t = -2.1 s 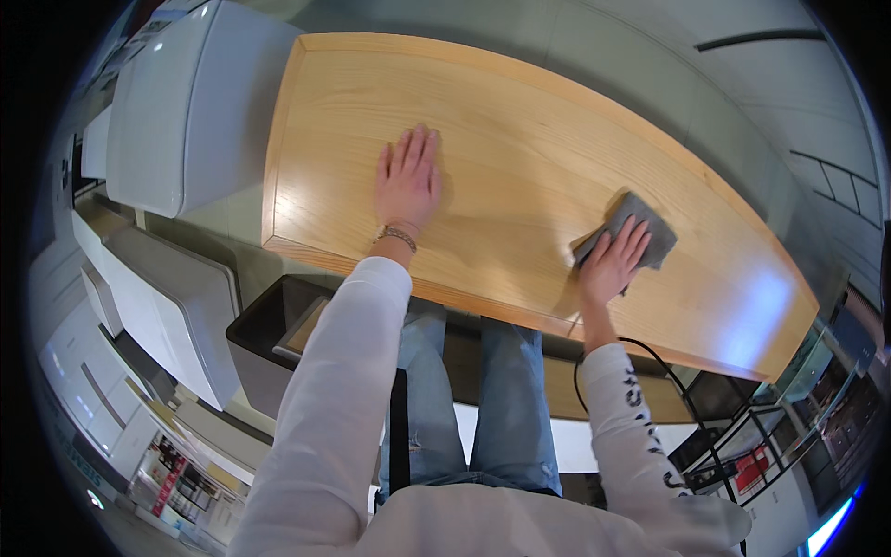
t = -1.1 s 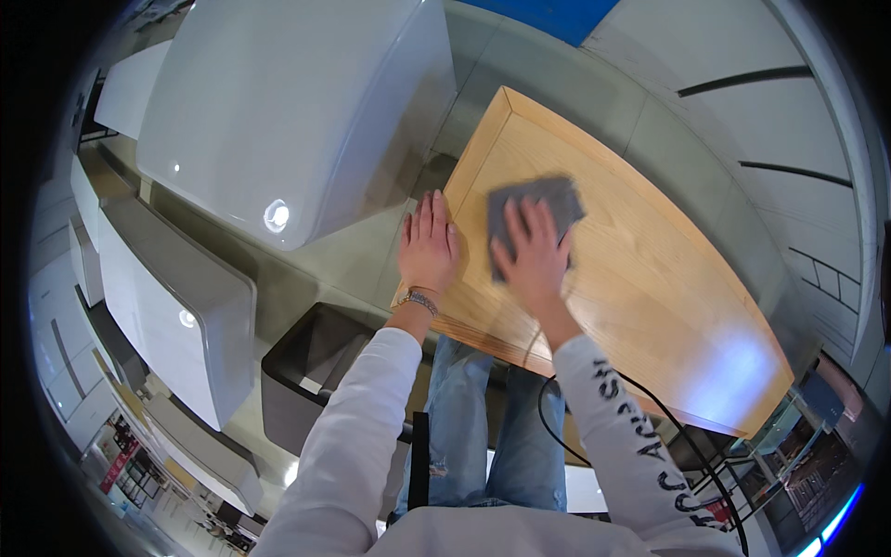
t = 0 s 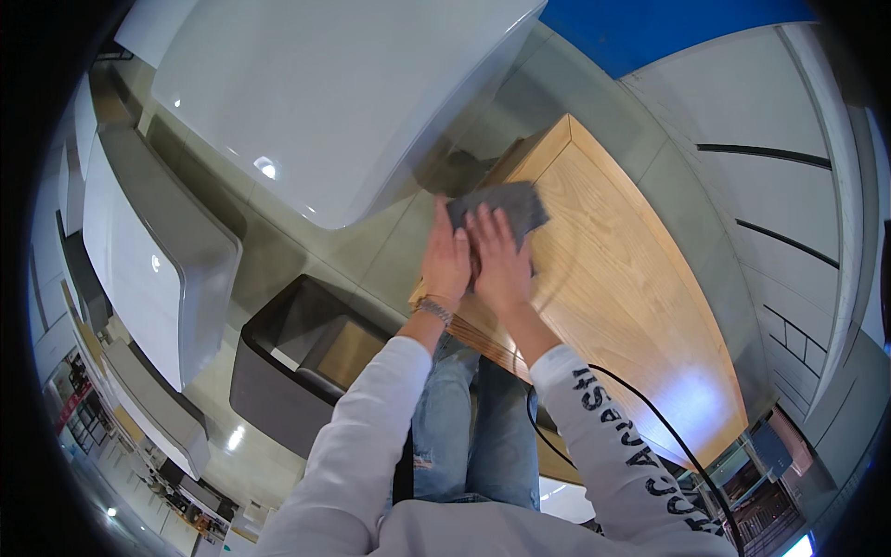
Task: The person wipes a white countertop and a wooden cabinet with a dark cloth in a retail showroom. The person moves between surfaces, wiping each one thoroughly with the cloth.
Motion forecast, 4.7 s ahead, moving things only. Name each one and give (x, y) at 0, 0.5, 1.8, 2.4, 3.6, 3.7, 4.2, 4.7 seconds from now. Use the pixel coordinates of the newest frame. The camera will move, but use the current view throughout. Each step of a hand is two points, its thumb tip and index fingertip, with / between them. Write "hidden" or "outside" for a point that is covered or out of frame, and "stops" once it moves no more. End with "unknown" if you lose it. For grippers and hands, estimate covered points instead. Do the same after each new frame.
dark gray cleaning cloth: (496, 227) (476, 234) (637, 308) (680, 299) (639, 287) (660, 289) (705, 352) (722, 392)
left hand: (463, 232)/(444, 198) (387, 290)/(378, 262) (515, 234)/(516, 199) (505, 231)/(505, 195) (510, 214)/(513, 182) (582, 256)/(594, 229) (662, 316)/(676, 295) (659, 315)/(672, 293)
right hand: (478, 244)/(477, 208) (456, 258)/(455, 222) (613, 302)/(637, 290) (667, 285)/(687, 280) (615, 298)/(630, 277) (639, 300)/(658, 281) (696, 346)/(710, 341) (719, 378)/(728, 377)

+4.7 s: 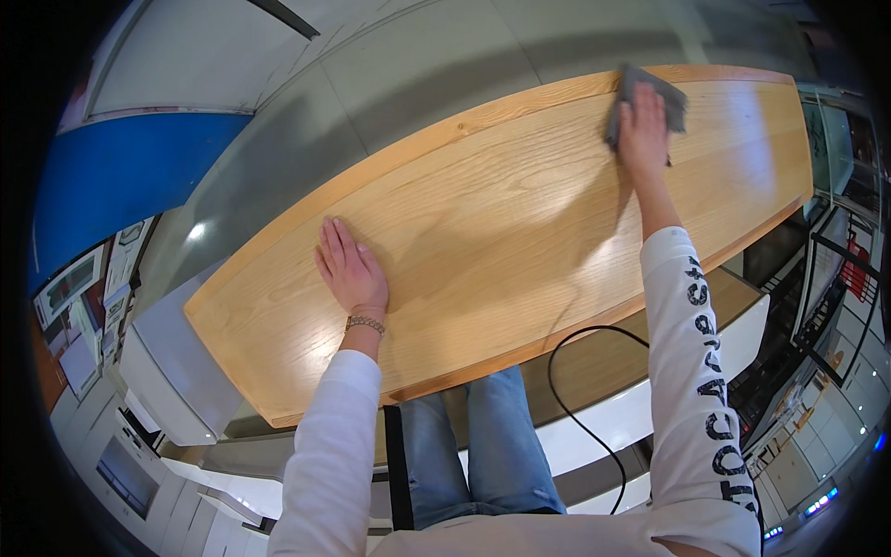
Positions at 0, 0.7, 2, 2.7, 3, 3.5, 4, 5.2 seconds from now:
dark gray cleaning cloth: (646, 110) (575, 129) (630, 155) (659, 206) (452, 307) (640, 261) (556, 233) (554, 318)
right hand: (608, 107)/(624, 84) (559, 133)/(568, 106) (601, 153)/(622, 131) (632, 200)/(650, 179) (456, 337)/(439, 313) (621, 263)/(641, 245) (527, 263)/(530, 231) (525, 323)/(552, 300)

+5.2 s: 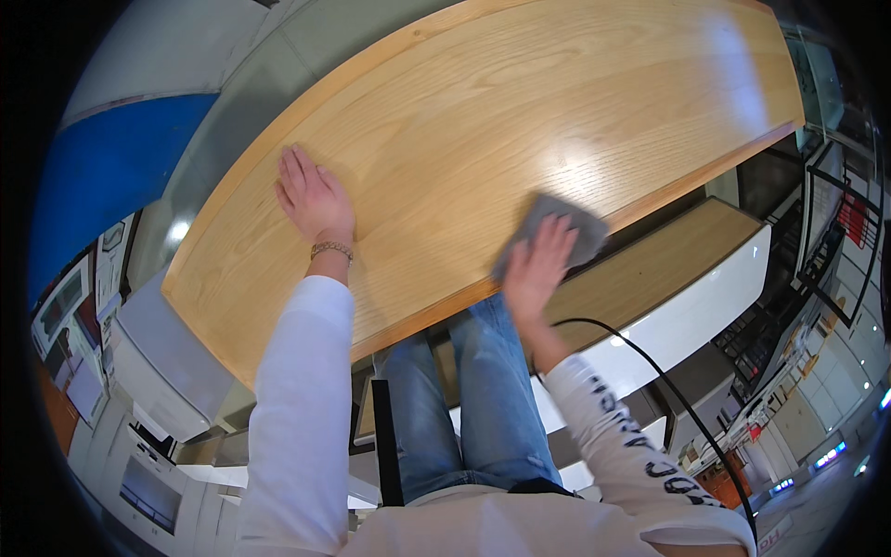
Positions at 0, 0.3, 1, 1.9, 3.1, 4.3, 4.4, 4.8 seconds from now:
dark gray cleaning cloth: (553, 237) (491, 225) (304, 310) (213, 287) (488, 236) (439, 233) (532, 173) (643, 67)
left hand: (322, 167)/(297, 145) (332, 157)/(306, 137) (246, 349)/(228, 341) (263, 343)/(243, 334) (265, 356)/(241, 350) (351, 187)/(326, 156) (355, 167)/(333, 136) (365, 163)/(345, 131)
right hand: (522, 243)/(549, 216) (468, 258)/(465, 223) (323, 337)/(298, 319) (229, 307)/(209, 293) (459, 238)/(479, 209) (435, 274)/(423, 238) (501, 206)/(506, 167) (614, 68)/(631, 49)

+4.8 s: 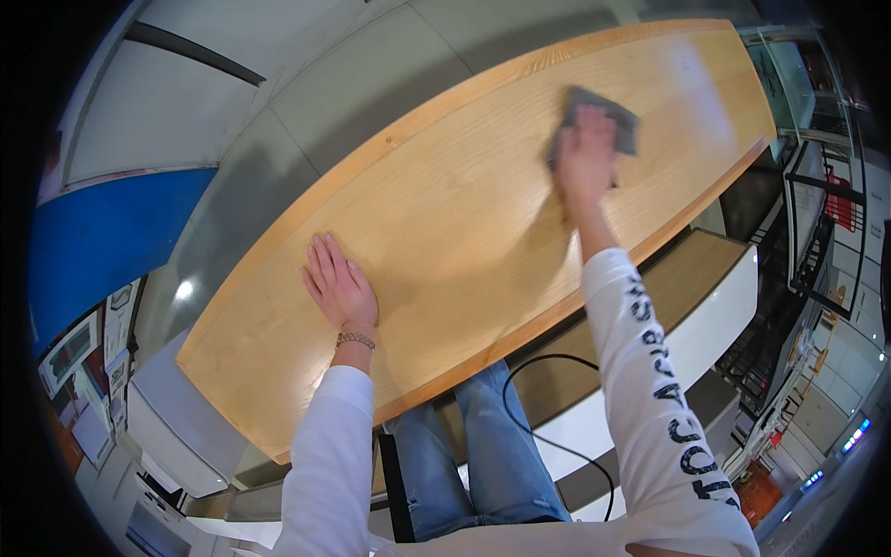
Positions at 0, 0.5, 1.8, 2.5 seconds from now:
dark gray cleaning cloth: (593, 131) (603, 106) (289, 282) (210, 349)
left hand: (349, 263)/(328, 235) (350, 268)/(327, 238) (254, 405)/(234, 399) (262, 396)/(243, 390)
right hand: (565, 138)/(580, 114) (572, 116)/(583, 92) (301, 304)/(278, 282) (219, 366)/(202, 352)

